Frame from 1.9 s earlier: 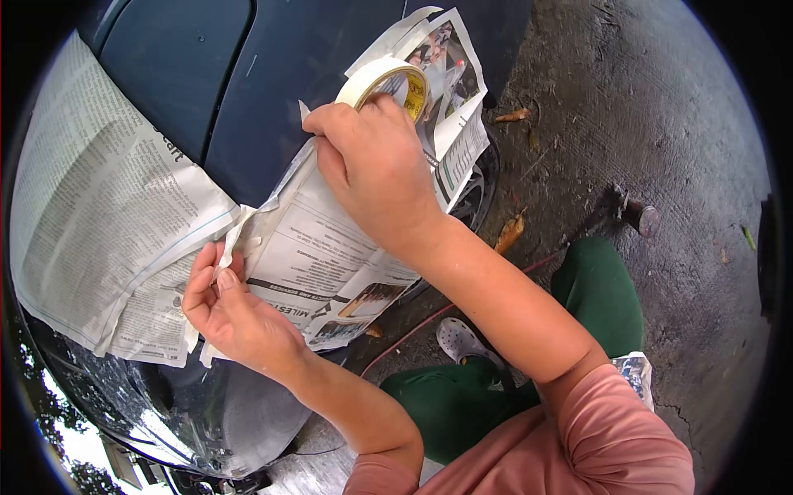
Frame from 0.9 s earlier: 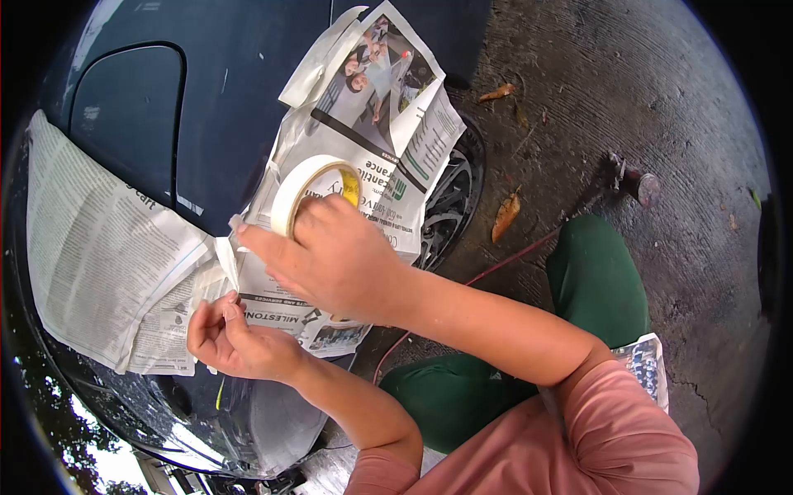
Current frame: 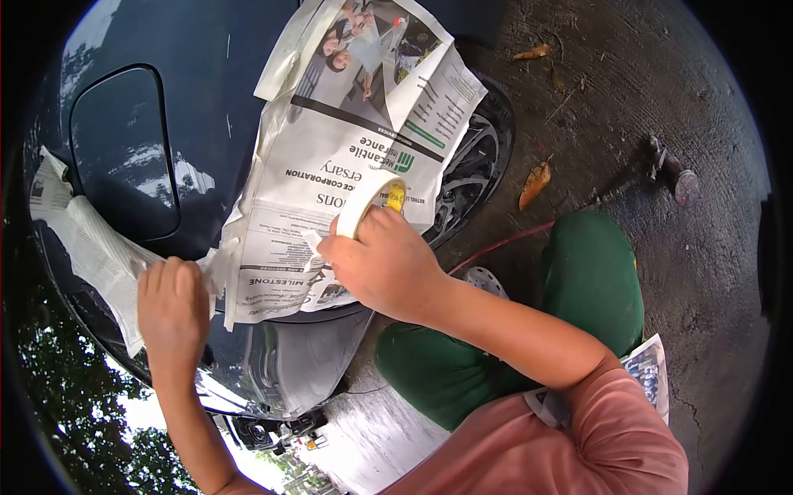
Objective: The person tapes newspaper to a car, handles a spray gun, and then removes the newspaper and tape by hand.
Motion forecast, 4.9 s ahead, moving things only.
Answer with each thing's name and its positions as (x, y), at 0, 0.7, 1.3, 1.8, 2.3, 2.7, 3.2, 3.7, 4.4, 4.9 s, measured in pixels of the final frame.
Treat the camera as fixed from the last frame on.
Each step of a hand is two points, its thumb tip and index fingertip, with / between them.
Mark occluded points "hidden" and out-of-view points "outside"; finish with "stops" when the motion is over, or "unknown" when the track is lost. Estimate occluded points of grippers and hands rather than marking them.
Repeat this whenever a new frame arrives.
masking tape roll: (372, 203) (384, 214) (372, 210) (384, 206) (399, 199) (443, 175) (499, 147) (508, 140) (515, 143) (515, 142)
newspaper sheet with color photos: (341, 167) (341, 167) (341, 167) (316, 219) (327, 209) (408, 205) (453, 171) (458, 168) stops
newspaper sheet with dense text: (93, 247) (73, 321) stops
torn strip of tape and paper: hidden hidden hidden hidden hidden (256, 195) (257, 182) (254, 189) (269, 173) (288, 192)
left hand: (191, 283)/(190, 276) (231, 303)/(214, 292) (337, 302)/(329, 302) (238, 328)/(230, 333) (238, 324)/(240, 327) (509, 333)/(499, 319) (237, 226)/(221, 224) (352, 283)/(346, 280) (255, 196)/(244, 188) (275, 209)/(265, 211)
right hand: (337, 262)/(333, 255) (380, 272)/(373, 254) (342, 267)/(353, 242) (387, 261)/(387, 246) (378, 249)/(387, 230) (407, 251)/(412, 231) (480, 202)/(482, 194) (486, 196)/(492, 184) stops

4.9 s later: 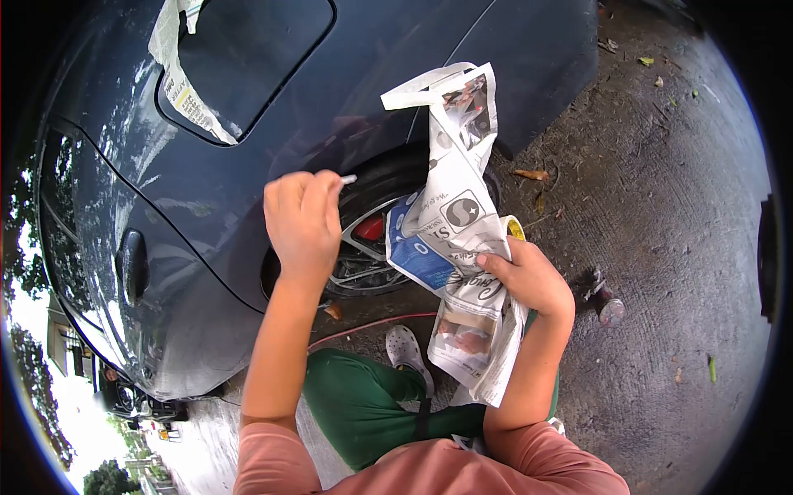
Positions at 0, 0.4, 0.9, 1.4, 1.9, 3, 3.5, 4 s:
masking tape roll: (513, 230) (520, 231) (510, 244) (501, 254) (494, 263) (502, 249) hidden hidden
newspaper sheet with color photos: (461, 231) (464, 231) (539, 217) (501, 307) (452, 328) (467, 307) (467, 279) (436, 272)
left hand: (337, 186)/(334, 182) (393, 150)/(414, 97) (526, 193)/(526, 190) (499, 327)/(497, 244) (440, 293)/(450, 263) (452, 269)/(445, 232) (465, 278)/(440, 224) (412, 231)/(406, 223)
right hand: (482, 260)/(482, 254) (488, 262)/(491, 254) (571, 243)/(561, 238) (491, 311)/(488, 303) (457, 288)/(464, 285) (461, 279)/(471, 260) (476, 265)/(466, 247) (510, 264)/(504, 266)

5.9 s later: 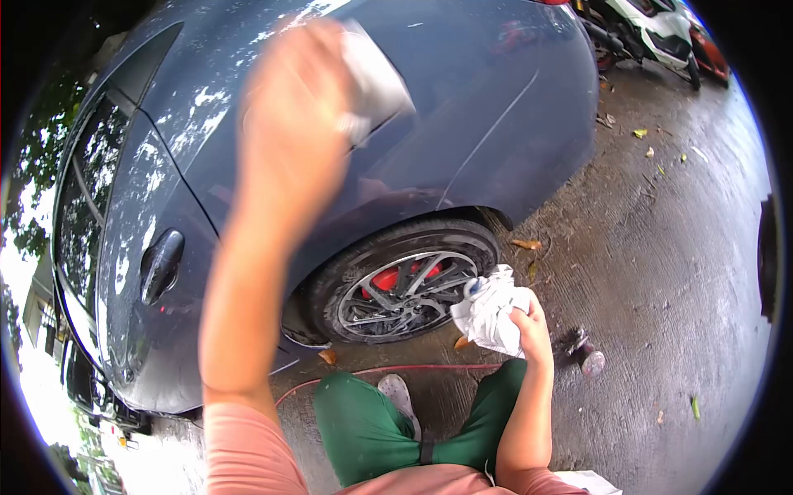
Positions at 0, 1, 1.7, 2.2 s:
masking tape roll: hidden (615, 334) (630, 377) (633, 378)
newspaper sheet with color photos: (493, 312) (541, 302) (561, 302) (561, 302)
paint spray gun with red hose: (586, 354) (586, 354) (586, 354) (556, 372)
left hand: (338, 76)/(337, 65) (548, 310)/(545, 287) (568, 357)/(576, 333) (538, 367)/(544, 342)
right hand: (508, 313)/(508, 295) (587, 329)/(592, 321) (603, 372)/(616, 361) (595, 378)/(604, 369)

